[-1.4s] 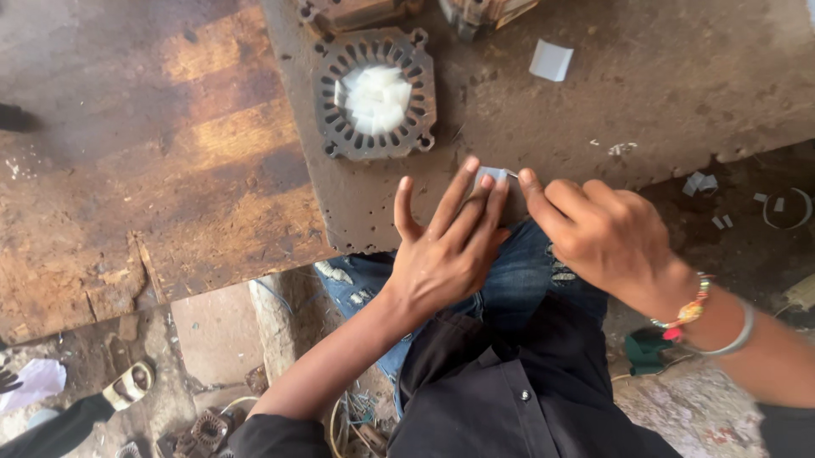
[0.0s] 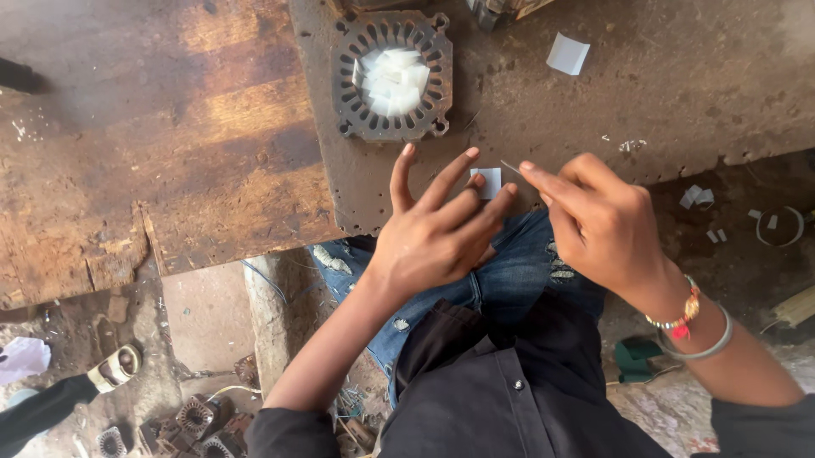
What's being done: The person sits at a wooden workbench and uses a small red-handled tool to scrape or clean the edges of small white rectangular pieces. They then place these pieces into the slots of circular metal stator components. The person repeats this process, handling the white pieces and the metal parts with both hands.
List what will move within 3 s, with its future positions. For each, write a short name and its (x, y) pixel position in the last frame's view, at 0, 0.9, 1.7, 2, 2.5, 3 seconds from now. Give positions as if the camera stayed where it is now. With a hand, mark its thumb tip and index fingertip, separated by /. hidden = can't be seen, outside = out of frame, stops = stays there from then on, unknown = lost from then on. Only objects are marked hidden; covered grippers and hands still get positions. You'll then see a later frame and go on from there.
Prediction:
small red-handled tool: (516, 170) hidden (623, 167) (624, 168) (516, 169) (503, 176)
small white rectangular piece: (568, 53) (568, 53) (568, 53) (544, 87) (486, 160) (478, 154)
left hand: (486, 236)/(505, 190) (475, 225)/(486, 190) (464, 83)/(492, 45) (510, 145)/(529, 98) (494, 206)/(497, 171) (503, 207)/(489, 145)
right hand: (557, 192)/(525, 165) (564, 182)/(536, 184) (634, 147)/(630, 122) (631, 152)/(630, 125) (571, 194)/(526, 163) (538, 191)/(520, 170)

